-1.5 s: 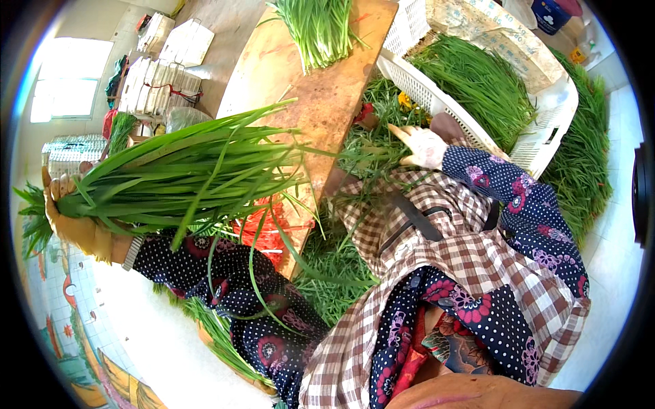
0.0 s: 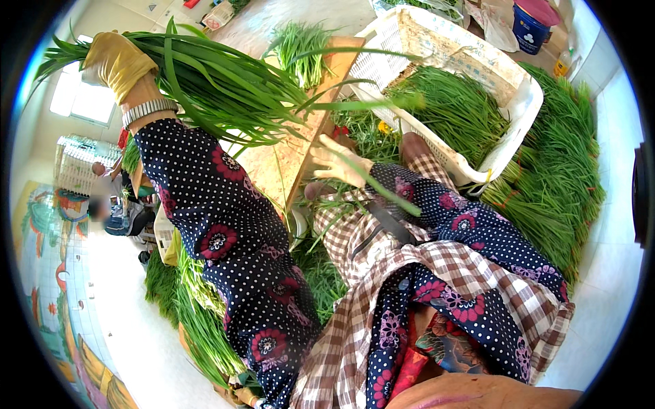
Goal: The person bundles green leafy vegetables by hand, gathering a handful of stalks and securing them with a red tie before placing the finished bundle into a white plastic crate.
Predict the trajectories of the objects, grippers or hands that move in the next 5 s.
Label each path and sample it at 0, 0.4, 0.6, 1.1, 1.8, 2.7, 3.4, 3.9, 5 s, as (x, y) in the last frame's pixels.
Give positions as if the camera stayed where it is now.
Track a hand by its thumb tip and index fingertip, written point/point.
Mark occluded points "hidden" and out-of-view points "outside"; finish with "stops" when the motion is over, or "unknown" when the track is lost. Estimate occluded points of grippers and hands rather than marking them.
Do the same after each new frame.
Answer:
bunch of long green chives: (200, 82) (203, 76) (207, 78) (213, 61) (220, 82) (218, 88) (220, 126) (205, 199) (217, 208)
left hand: (115, 39)/(112, 51) (106, 32)/(116, 29) (102, 42)/(111, 37) (111, 29)/(122, 23) (129, 49)/(131, 54) (125, 61)/(125, 66) (120, 117)/(111, 124) (93, 219)/(87, 195) (87, 215)/(83, 186)
right hand: (316, 158)/(321, 139) (324, 160)/(324, 165) (363, 180)/(366, 167) (314, 103)/(314, 82) (350, 109)/(350, 115) (313, 126)/(312, 135) (324, 135)/(325, 147) (384, 156)/(381, 164) (331, 194)/(306, 197)

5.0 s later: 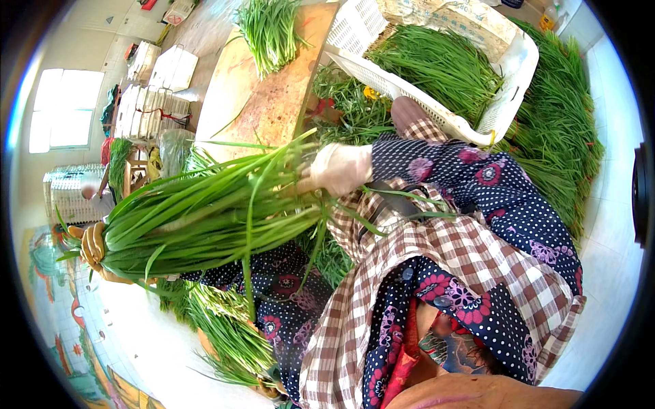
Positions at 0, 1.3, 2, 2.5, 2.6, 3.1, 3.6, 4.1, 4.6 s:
bunch of long green chives: (203, 217) (235, 230) (253, 259) (275, 258) (274, 272) (286, 270) (290, 277) (301, 278) (301, 288)
left hand: (80, 257)/(71, 230) (108, 292)/(91, 276) (167, 331)/(150, 332) (191, 344)/(175, 346) (195, 363)/(179, 365) (216, 368)/(200, 371) (226, 372)/(209, 377) (238, 378)/(225, 385) (236, 381)/(223, 388)
right hand: (318, 180)/(293, 187) (347, 114)/(334, 115) (314, 192)/(305, 170) (347, 162)/(346, 157) (324, 198)/(330, 192) (361, 145)/(364, 131) (355, 196)/(350, 194) (349, 159)/(338, 152) (330, 224)/(313, 221)

